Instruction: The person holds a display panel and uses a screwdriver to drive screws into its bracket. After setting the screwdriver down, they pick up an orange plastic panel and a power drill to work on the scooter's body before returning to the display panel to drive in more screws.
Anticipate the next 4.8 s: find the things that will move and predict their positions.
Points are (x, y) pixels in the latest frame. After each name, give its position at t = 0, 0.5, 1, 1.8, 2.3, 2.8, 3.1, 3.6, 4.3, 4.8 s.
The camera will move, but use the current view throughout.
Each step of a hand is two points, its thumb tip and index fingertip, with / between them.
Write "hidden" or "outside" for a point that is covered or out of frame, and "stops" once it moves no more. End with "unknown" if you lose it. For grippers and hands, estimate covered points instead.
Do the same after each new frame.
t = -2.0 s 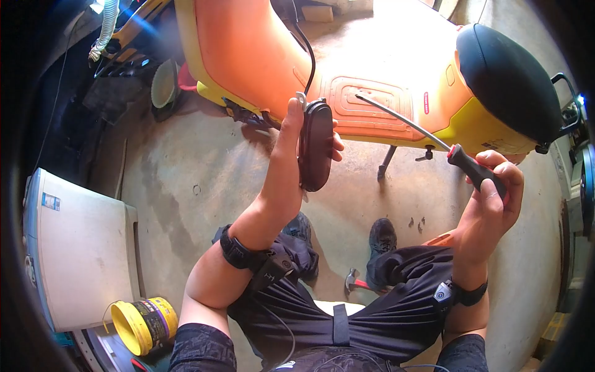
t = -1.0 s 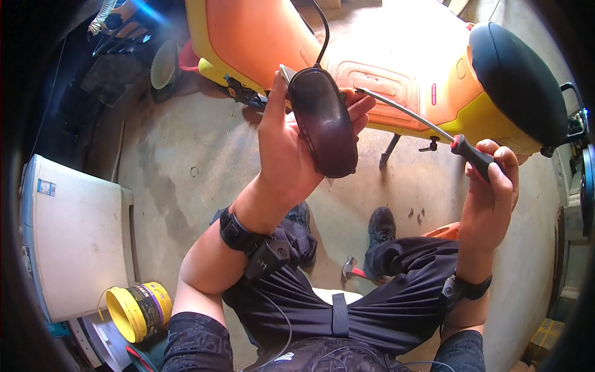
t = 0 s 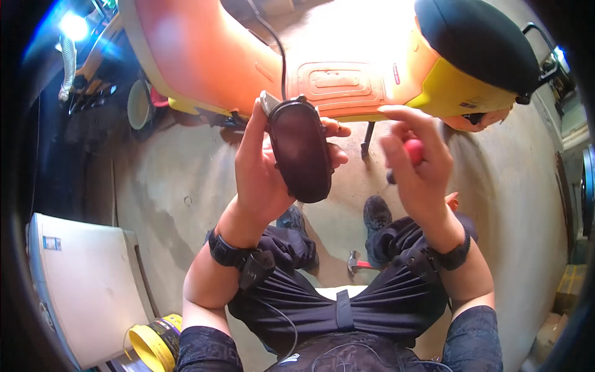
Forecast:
black oval display panel with metal bracket: (299, 151) (307, 160) (299, 155) (289, 152) (288, 148) (284, 141) (279, 137) (272, 134) (275, 132) (292, 139)
screwdriver with red and black handle: (409, 155) (464, 141) (508, 129) (493, 207) (487, 224) (552, 301) (521, 269) (410, 173) (407, 147) (411, 124)
left hand: (250, 101)/(323, 111) (260, 112)/(330, 129) (257, 108)/(316, 117) (258, 109)/(303, 110) (258, 108)/(304, 112) (237, 107)/(289, 105) (228, 106)/(292, 105) (223, 112)/(284, 100) (232, 104)/(288, 103) (251, 109)/(307, 107)
right hand: (385, 137)/(392, 113) (353, 144)/(347, 131) (500, 100)/(505, 98) (449, 237)/(448, 237) (486, 216)/(486, 211) unknown

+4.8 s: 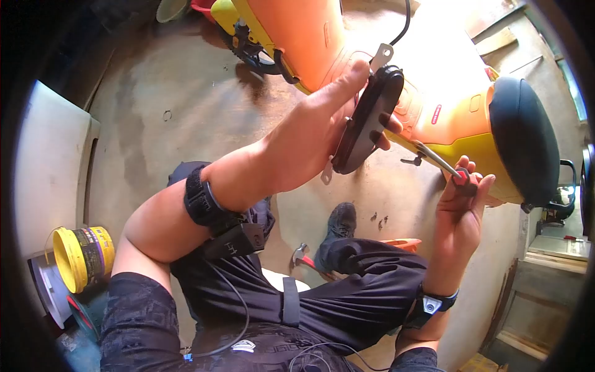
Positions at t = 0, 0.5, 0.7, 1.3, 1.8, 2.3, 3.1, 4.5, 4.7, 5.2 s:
black oval display panel with metal bracket: (368, 119) (381, 133) (383, 136) (382, 136) (366, 119) (335, 94) (332, 91) (331, 89) (329, 99) (335, 95)
screwdriver with red and black handle: (454, 173) (461, 167) (461, 166) (461, 166) (456, 158) (444, 144) (442, 146) (448, 150) (447, 155) (452, 148)
left hand: (357, 59)/(397, 99) (377, 86)/(402, 111) (382, 92)/(403, 114) (382, 94)/(400, 118) (373, 76)/(389, 92) (337, 47)/(362, 73) (334, 34)/(365, 66) (339, 37)/(369, 67) (337, 45)/(367, 74) (346, 47)/(368, 73)
right hand: (493, 187)/(480, 176) (507, 193)/(492, 174) (509, 195)/(493, 175) (509, 195)/(494, 175) (508, 183)/(482, 172) (485, 180)/(475, 162) (497, 184)/(466, 162) (481, 195)/(479, 172) (500, 207)/(484, 174) (503, 190)/(483, 168)

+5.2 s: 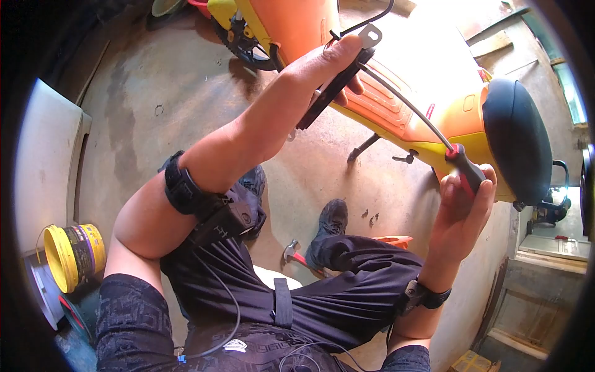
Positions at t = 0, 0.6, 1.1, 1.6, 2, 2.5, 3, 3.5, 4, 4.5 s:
screwdriver with red and black handle: (447, 145) (431, 146) (434, 146) (433, 147) (434, 147) (434, 148) (433, 146) (432, 147) (437, 148) (437, 149)
right hand: (497, 186)/(478, 164) (487, 177)/(473, 165) (494, 176)/(473, 167) (491, 178)/(474, 167) (493, 179)/(478, 166) (492, 180)/(476, 169) (486, 178)/(471, 170) (485, 178)/(468, 169) (489, 178)/(473, 167) (495, 180)/(475, 168)

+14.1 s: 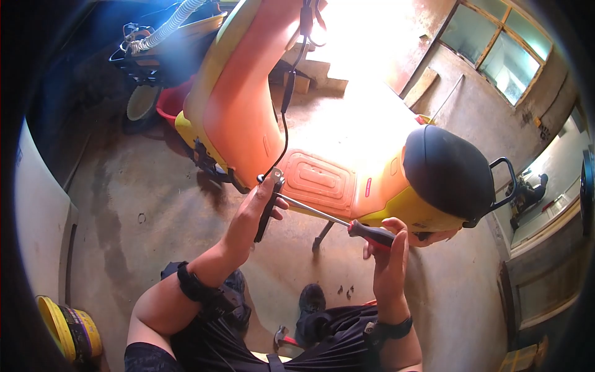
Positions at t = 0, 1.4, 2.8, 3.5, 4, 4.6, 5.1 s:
screwdriver with red and black handle: (346, 224) (348, 225) (351, 226) (354, 224) (355, 223) (355, 222) (360, 225)
right hand: (397, 231)/(387, 223) (401, 229)/(390, 223) (396, 231)/(386, 226) (398, 233)/(392, 222) (397, 232)/(389, 225) (392, 234)/(389, 226) (396, 243)/(397, 226)

